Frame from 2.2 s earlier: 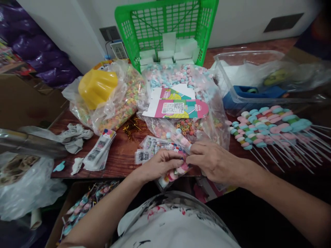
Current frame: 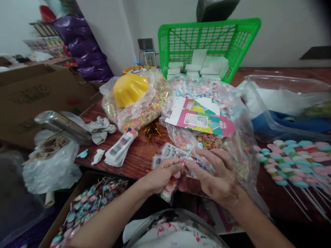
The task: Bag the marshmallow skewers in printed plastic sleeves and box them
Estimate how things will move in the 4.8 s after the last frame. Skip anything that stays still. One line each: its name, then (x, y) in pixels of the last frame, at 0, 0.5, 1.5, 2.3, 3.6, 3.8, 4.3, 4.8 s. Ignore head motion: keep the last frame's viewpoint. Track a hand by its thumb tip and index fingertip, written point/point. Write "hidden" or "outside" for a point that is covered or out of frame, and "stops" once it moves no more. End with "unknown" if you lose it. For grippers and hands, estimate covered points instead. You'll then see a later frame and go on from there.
pastel marshmallow skewer: (172, 183) (161, 178) (144, 170) (195, 165) (211, 151) (214, 152) (174, 186) (179, 166)
printed plastic sleeve: (171, 186) (160, 180) (144, 172) (195, 166) (211, 152) (214, 153) (173, 188) (179, 166)
gold twist tie: hidden hidden (158, 130) (197, 161) (219, 149) (208, 168) hidden hidden
left hand: (188, 166)/(181, 176) (169, 173)/(165, 183) (152, 154)/(153, 160) (197, 159)/(191, 171) (212, 173)/(220, 173) (208, 157)/(215, 151) (177, 148)/(182, 175) (174, 160)/(178, 151)
right hand: (198, 169)/(187, 164) (173, 168)/(173, 174) (164, 134)/(162, 136) (201, 167)/(199, 171) (226, 150)/(222, 155) (215, 167)/(216, 178) (194, 171)/(191, 174) (182, 175)/(186, 182)

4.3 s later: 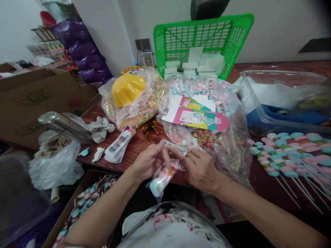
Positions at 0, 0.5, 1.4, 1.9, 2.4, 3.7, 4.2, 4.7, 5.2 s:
pastel marshmallow skewer: (164, 177) (170, 159) (114, 221) hidden hidden hidden hidden hidden hidden
printed plastic sleeve: (163, 179) (170, 159) (114, 224) hidden hidden hidden hidden hidden hidden
pastel marshmallow skewer: hidden hidden hidden hidden hidden (273, 173) (241, 170) (210, 167) (200, 168)
printed plastic sleeve: hidden hidden hidden hidden (182, 153) (180, 157) (181, 159) (177, 158) (177, 160)
left hand: (167, 141)/(172, 166) (165, 153)/(169, 145) (109, 200)/(118, 178) (135, 174)/(138, 180) (174, 161)/(183, 159) (183, 159)/(185, 162) (182, 160)/(183, 164) (181, 159)/(183, 162) (184, 163)/(185, 164)
right hand: (184, 163)/(182, 167) (172, 166)/(177, 173) (109, 198)/(114, 195) (160, 192)/(155, 192) (295, 182)/(285, 176) (328, 183)/(326, 191) unknown

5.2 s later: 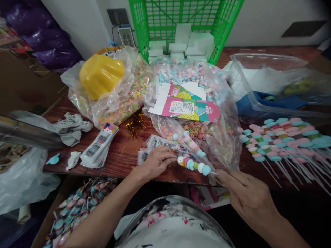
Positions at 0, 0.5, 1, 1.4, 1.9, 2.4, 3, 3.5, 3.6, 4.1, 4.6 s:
pastel marshmallow skewer: (193, 165) (192, 165) (187, 172) (174, 177) (168, 151) (172, 174) (164, 188) hidden hidden hidden (119, 178)
printed plastic sleeve: (168, 158) (174, 161) (184, 172) (172, 177) (167, 152) (171, 176) (163, 189) hidden hidden hidden (121, 181)
left hand: (177, 161)/(177, 161) (175, 164)/(180, 164) (197, 185)/(192, 179) (192, 171)/(191, 168) (170, 143)/(172, 143) (170, 160)/(172, 168) (175, 165)/(173, 173) (161, 181)/(157, 188) (155, 177)/(150, 183) (137, 170)/(137, 178) (125, 160)/(129, 163)
right hand: (234, 182)/(217, 172) (230, 178)/(214, 168) (205, 178)/(196, 176) (204, 164)/(201, 170) (181, 150)/(180, 140) (175, 156)/(171, 156) (181, 157)/(179, 155) (166, 169)/(169, 176) (162, 165)/(162, 171) (142, 155)/(149, 159) (155, 126)/(155, 129)

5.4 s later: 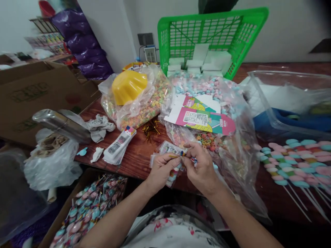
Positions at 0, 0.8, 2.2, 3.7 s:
pastel marshmallow skewer: (173, 174) (182, 185) (206, 171) (144, 198)
printed plastic sleeve: (173, 175) (181, 186) (206, 171) (144, 198)
gold twist tie: (176, 156) (195, 172) (207, 156) hidden
left hand: (181, 160)/(182, 160) (196, 175)/(193, 180) (208, 201)/(214, 203) (140, 200)/(148, 182)
right hand: (185, 156)/(183, 148) (194, 179)/(197, 182) (213, 148)/(209, 154) (148, 195)/(152, 197)

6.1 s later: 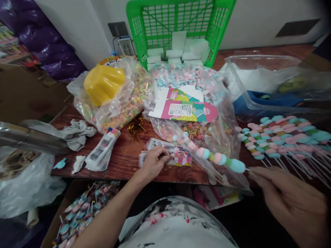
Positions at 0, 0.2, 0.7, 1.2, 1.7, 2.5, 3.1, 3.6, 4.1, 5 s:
pastel marshmallow skewer: (216, 158) (195, 159) (194, 153) (193, 162) (188, 163) (184, 166) (192, 174) (186, 171) (185, 166) (181, 167)
printed plastic sleeve: (170, 158) (169, 157) (168, 158) (169, 158) (168, 161) (176, 166) (188, 176) (176, 172) (177, 168) (180, 167)
left hand: (170, 156)/(169, 159) (169, 156)/(168, 158) (169, 157)/(168, 159) (170, 158)/(169, 160) (173, 161)/(171, 164) (186, 175)/(181, 167) (193, 188)/(197, 149) (181, 183)/(180, 179) (188, 185)/(185, 170) (194, 182)/(192, 171)
right hand: (261, 179)/(255, 173) (230, 170)/(220, 165) (229, 161)/(222, 159) (229, 175)/(220, 171) (222, 173)/(210, 168) (217, 172)/(204, 169) (214, 171)/(209, 175) (219, 170)/(208, 170) (218, 161)/(206, 163) (193, 166)/(187, 165)

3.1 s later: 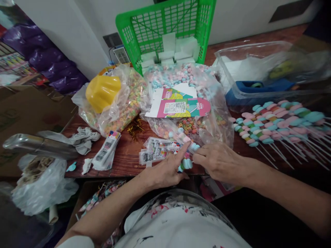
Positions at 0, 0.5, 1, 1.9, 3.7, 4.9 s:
pastel marshmallow skewer: (184, 165) (177, 162) (176, 157) (174, 159) (159, 151) (141, 184)
printed plastic sleeve: (180, 167) (170, 164) (171, 161) (173, 160) (159, 153) (141, 185)
left hand: (187, 178)/(188, 142) (174, 174)/(174, 170) (180, 174)/(179, 162) (186, 172)/(184, 162) unknown
right hand: (204, 160)/(199, 164) (204, 157)/(196, 158) (202, 149)/(194, 152) (185, 158)/(180, 157) (164, 142)/(164, 148) (162, 161)/(150, 160)

